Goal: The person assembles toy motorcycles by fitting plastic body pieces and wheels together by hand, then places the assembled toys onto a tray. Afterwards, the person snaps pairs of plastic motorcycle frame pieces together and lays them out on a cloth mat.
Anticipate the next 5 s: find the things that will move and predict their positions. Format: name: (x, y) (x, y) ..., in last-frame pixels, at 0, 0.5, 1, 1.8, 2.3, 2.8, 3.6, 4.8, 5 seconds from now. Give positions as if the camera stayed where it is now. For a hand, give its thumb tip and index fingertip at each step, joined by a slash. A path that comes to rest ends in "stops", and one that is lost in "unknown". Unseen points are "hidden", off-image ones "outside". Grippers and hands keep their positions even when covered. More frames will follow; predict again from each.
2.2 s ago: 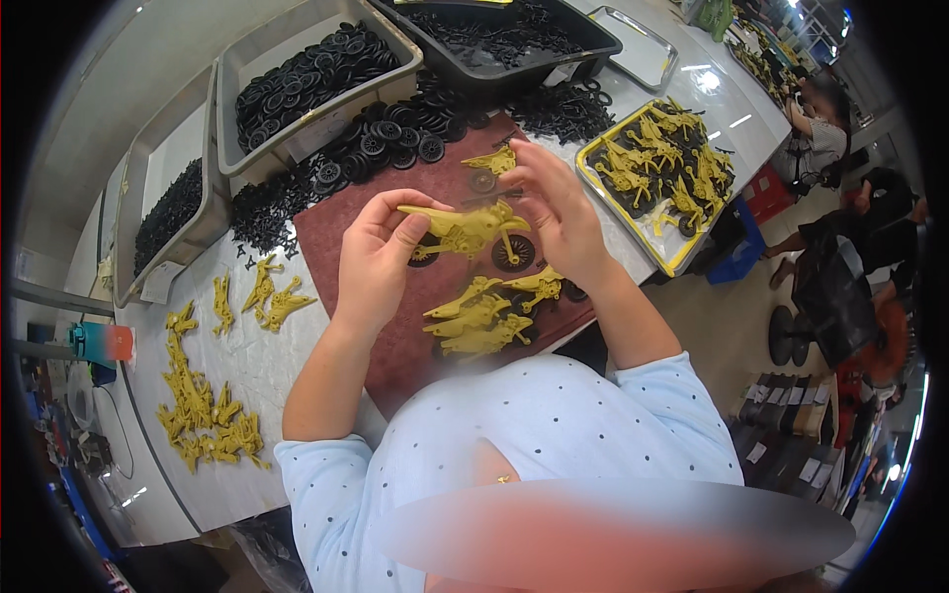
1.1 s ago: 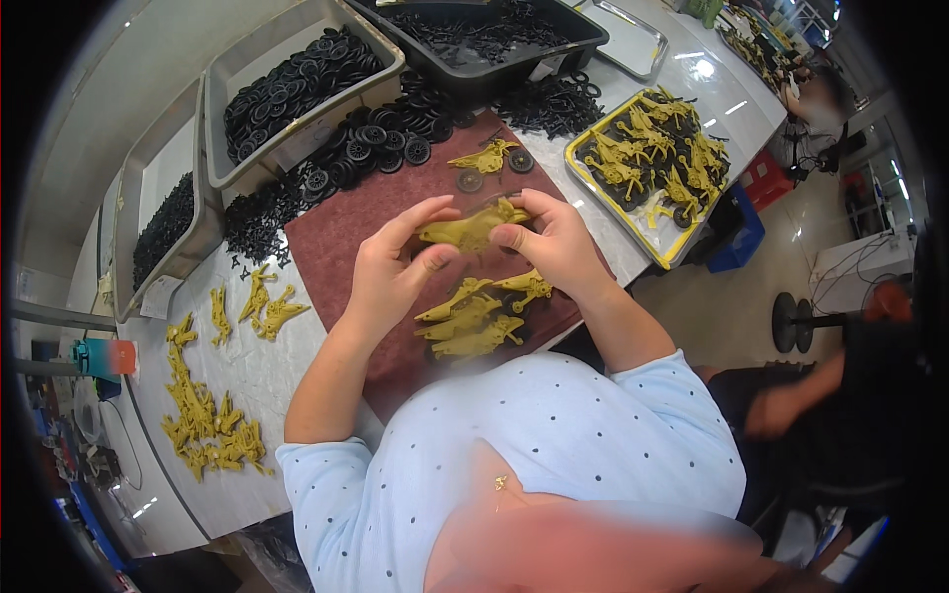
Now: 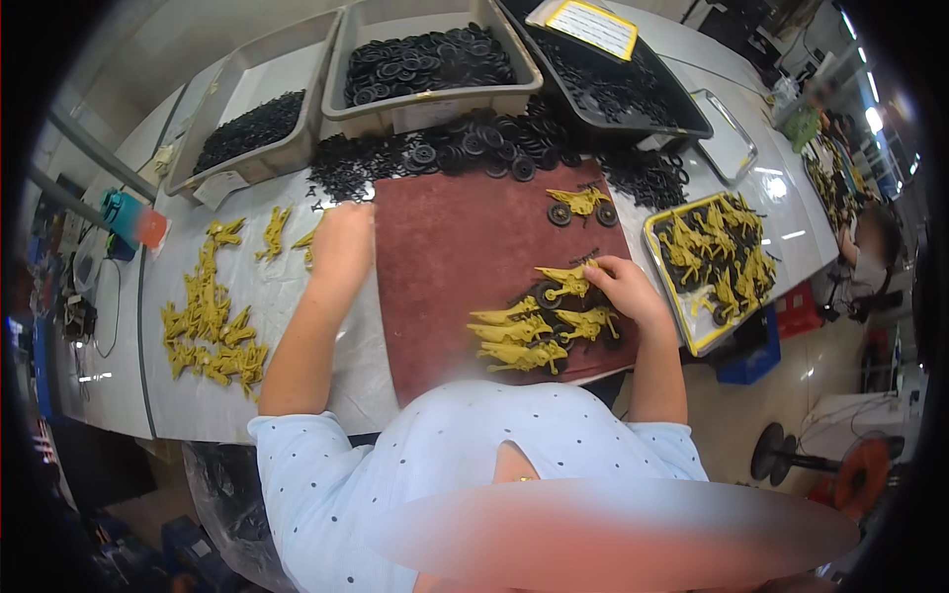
yellow toy motorcycle with black wheels: (580, 203) (580, 203) (580, 203) (584, 204) (580, 201) (582, 199) (557, 233) (559, 254) (552, 256)
yellow motorcycle body half: (307, 242) (330, 223) (520, 185) (579, 202) (576, 200) (578, 198) hidden hidden hidden
left hand: (368, 234)/(365, 220) (333, 239)/(319, 217) (499, 200)/(511, 168) (566, 216)/(571, 195) (566, 214)/(565, 195) (557, 211)/(561, 195) (542, 246)/(550, 226) (542, 272)/(544, 213) (522, 256)/(520, 206)
right hand: (585, 273)/(590, 268) (605, 252)/(612, 246) (588, 199)/(581, 185) (587, 193)/(594, 192) (586, 191)/(595, 187) (586, 202)/(590, 185) (562, 245)/(562, 227) (566, 259)/(570, 230) (565, 272)/(561, 266)

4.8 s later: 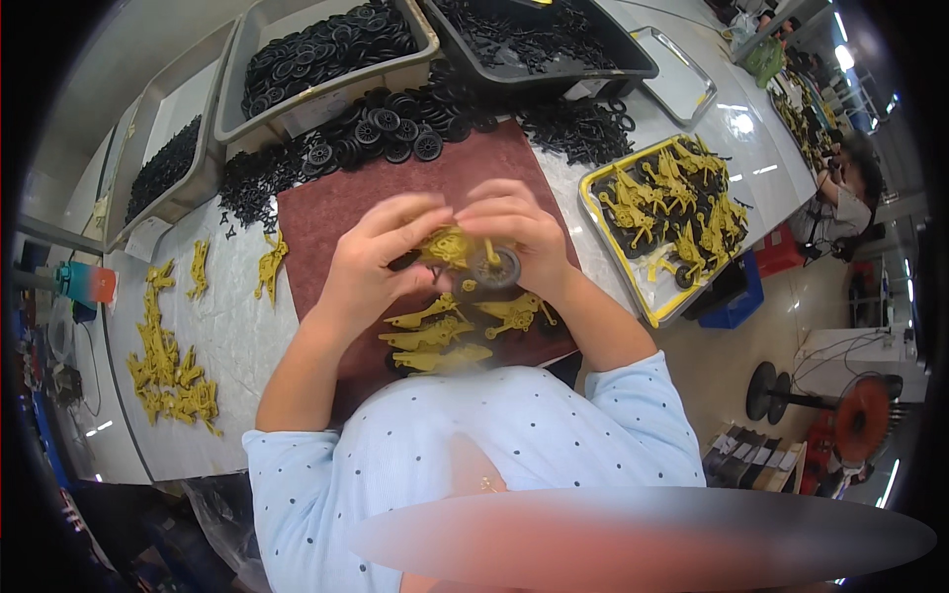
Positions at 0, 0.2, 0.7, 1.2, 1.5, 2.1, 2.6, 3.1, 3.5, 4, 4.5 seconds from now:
yellow toy motorcycle with black wheels: (491, 267) (491, 267) (491, 267) (491, 267) (491, 267) (495, 270) (691, 228) (694, 249) (704, 263) hidden hidden
yellow toy motorcycle with black wheels: (452, 252) (440, 257) (421, 277) (436, 242) (496, 230) (483, 241) (699, 217) (704, 240) (714, 254) hidden hidden
yellow toy motorcycle with black wheels: (516, 313) (516, 313) (516, 313) (516, 313) (516, 313) (516, 313) (516, 313) (516, 313) (509, 312) (680, 259) (700, 240)
bunch of yellow toy motorcycles: (434, 335) (434, 335) (434, 335) (434, 335) (434, 335) (433, 328) (426, 321) (424, 327) (411, 329) (468, 298) (668, 285)
left hand: (442, 272)/(430, 206) (394, 272)/(403, 202) (397, 284)/(403, 264) (364, 262)/(354, 225) (427, 382)/(409, 297) (418, 359)/(416, 294) (410, 351)/(403, 285) (406, 358)/(406, 290) (386, 357)/(392, 288) (449, 325)/(443, 248) (632, 284)/(690, 253)
right hand: (470, 251)/(466, 219) (474, 264)/(458, 265) (441, 280)/(432, 244) (461, 218)/(454, 209) (525, 197)/(521, 207) (477, 261)/(504, 218) (691, 225)/(709, 225) (697, 238)/(740, 252) (505, 327)/(530, 270) (676, 268)/(700, 260) (691, 276)/(698, 260)

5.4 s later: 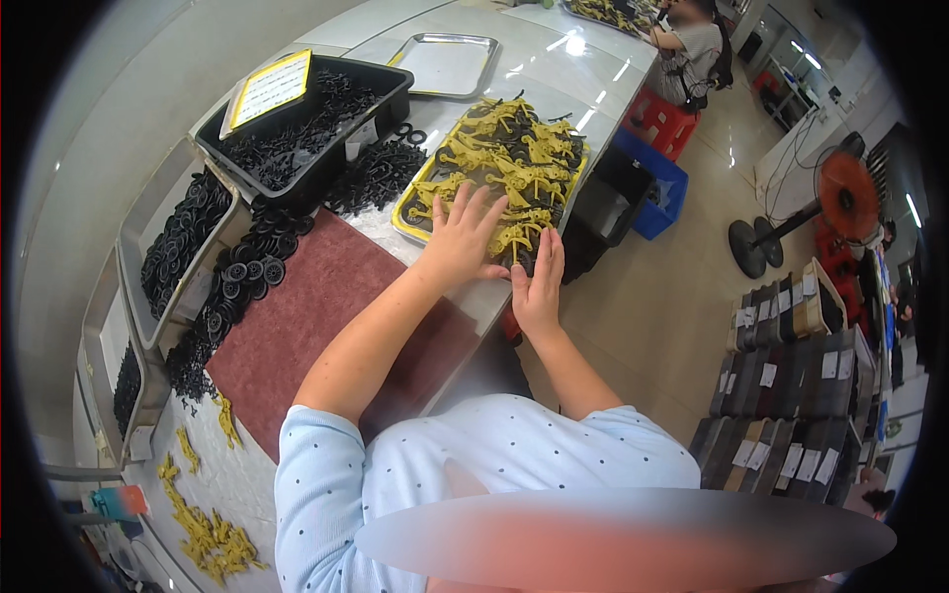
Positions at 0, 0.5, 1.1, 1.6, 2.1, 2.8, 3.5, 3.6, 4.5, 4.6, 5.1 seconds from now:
yellow motorcycle frame piece: (227, 420) (227, 420) (227, 420) (235, 437) (190, 440) (207, 449) (235, 407) (238, 399) (218, 439) stops
yellow motorcycle frame piece: (188, 449) (188, 449) (188, 449) (188, 449) (186, 431) (220, 436) (250, 381) (251, 364) (239, 351) (241, 351) (218, 379)
yellow motorcycle frame piece: (169, 473) (169, 473) (169, 473) (169, 473) (169, 473) (169, 473) (169, 473) (169, 473) (169, 473) (169, 473) (173, 442)
left hand: (502, 273)/(503, 199) (491, 301)/(517, 243) (265, 460)/(246, 441) (242, 451)/(228, 437) (204, 446)/(189, 438) (212, 456)/(214, 443) (234, 418)/(215, 405) (255, 406)/(232, 385) (179, 439)/(175, 433) (170, 442)/(168, 437) (192, 442)/(160, 414)
right hand: (516, 265)/(545, 232) (505, 300)/(501, 273) (379, 591)/(366, 578) (306, 532)/(294, 528) (338, 446)/(334, 439) (294, 418)/(273, 395) (250, 372)/(248, 356) (252, 355)/(245, 335) (253, 370)/(242, 364) (252, 372)/(241, 364) (218, 430)/(184, 395)

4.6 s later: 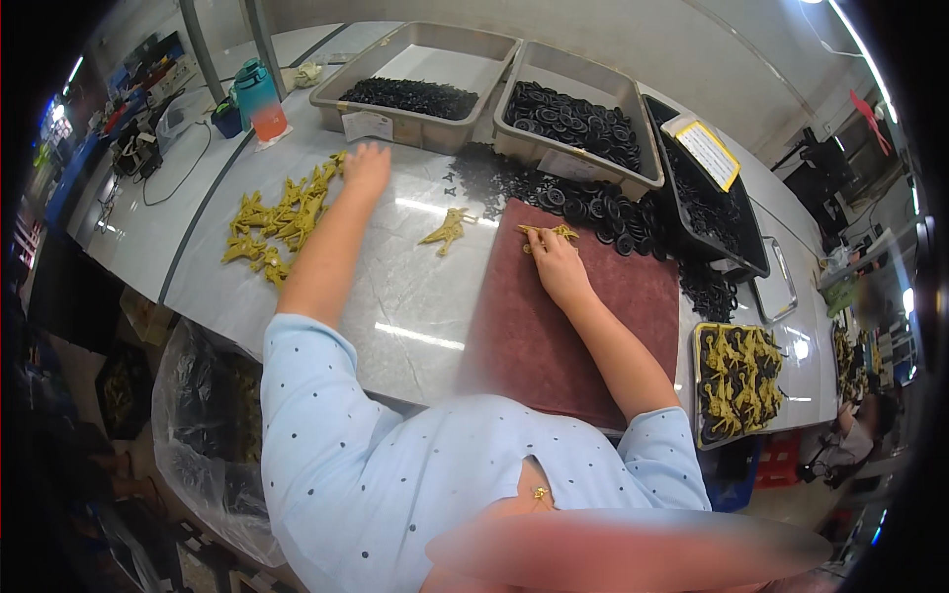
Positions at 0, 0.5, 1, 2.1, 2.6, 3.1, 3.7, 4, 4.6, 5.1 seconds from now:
yellow motorcycle frame piece: (552, 234) (573, 240) (573, 240) (573, 240) (573, 240) (573, 240) (573, 240) (573, 240) (573, 240) (565, 241)
yellow motorcycle frame piece: (341, 162) (459, 185) (567, 263) (581, 297) (624, 269) (623, 265) (619, 269) (608, 264) (609, 243) (603, 263)
left hand: (381, 161)/(383, 156) (448, 203)/(459, 155) (540, 274)/(552, 230) (576, 326)/(577, 275) (461, 214)/(447, 189) (533, 328)/(548, 288) (515, 363)/(524, 322) (475, 401)/(490, 385) (472, 400)/(484, 390) (545, 253)/(557, 232)
right hand: (532, 250)/(533, 235) (496, 240)/(516, 191) (542, 283)/(556, 232) (571, 310)/(559, 304) (635, 284)/(628, 283) (635, 282)/(627, 282) (634, 283)/(624, 282) (625, 273)/(614, 274) (624, 253)/(614, 251) (621, 268)/(611, 273)

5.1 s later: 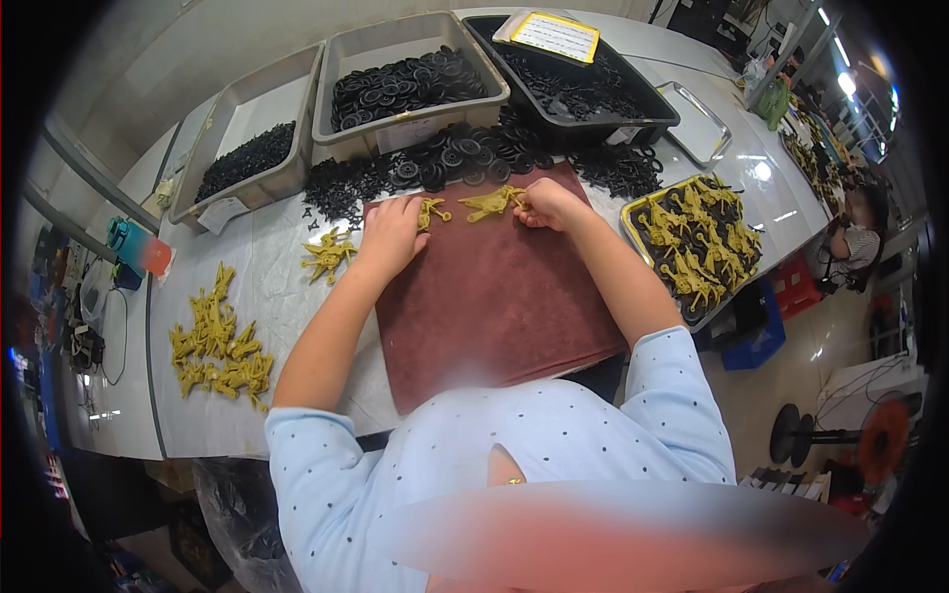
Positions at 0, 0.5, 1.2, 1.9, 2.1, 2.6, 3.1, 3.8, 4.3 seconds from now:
yellow motorcycle frame piece: hidden hidden hidden (347, 263) (406, 277) (422, 252) (445, 267) (567, 186) (551, 191)
left hand: (423, 229)/(422, 204) (408, 226)/(418, 204) (256, 276)/(249, 265) (353, 273)/(359, 240) (392, 295)/(421, 273) (414, 282)/(412, 239) (464, 297)/(437, 243) (338, 249)/(307, 229) (349, 285)/(313, 243)
right hand: (516, 195)/(509, 206) (508, 200)/(522, 192) (503, 197)/(510, 160) (406, 240)/(391, 259) (415, 244)/(395, 260) (455, 254)/(438, 247) (456, 281)/(446, 285) (588, 185)/(584, 186) (574, 188)/(595, 169)

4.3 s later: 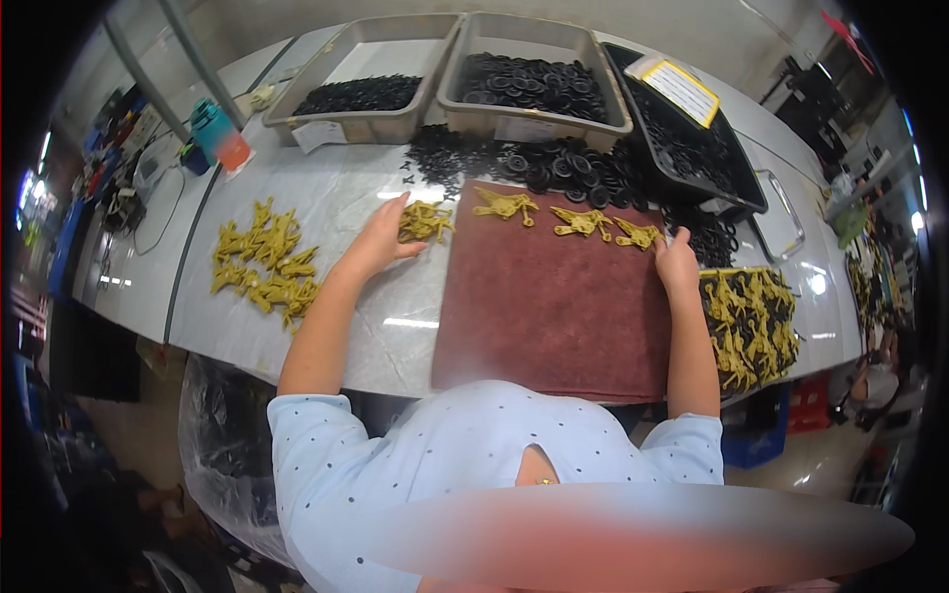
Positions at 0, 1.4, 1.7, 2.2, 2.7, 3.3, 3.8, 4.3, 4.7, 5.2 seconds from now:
yellow motorcycle frame piece: hidden (393, 255) (434, 269) (503, 267) stops
yellow motorcycle frame piece: hidden (390, 326) (390, 326) (390, 326) (394, 323) (447, 301) (479, 295) (579, 274) (584, 278) (570, 284)
yellow motorcycle frame piece: hidden (320, 315) (320, 315) (320, 315) (320, 315) (320, 315) (320, 315) (320, 315) (320, 315) (337, 289)
yellow motorcycle frame piece: hidden hidden hidden (368, 219) (363, 249) stops
left hand: (427, 247)/(406, 195) (344, 238)/(354, 228) (455, 297)/(444, 242) (412, 237)/(387, 201) (422, 348)/(406, 286) (430, 300)/(450, 257) (495, 327)/(495, 270) (422, 240)/(409, 208) (349, 266)/(346, 230) (340, 298)/(340, 284)
right hand: (659, 240)/(683, 229) (429, 259)/(413, 264) (449, 282)/(437, 283) (528, 270)/(518, 274) (543, 263)/(556, 240) (484, 294)/(466, 298) (494, 309)/(483, 308) (600, 282)/(592, 284) (611, 283)/(620, 272) (590, 271)/(597, 253)

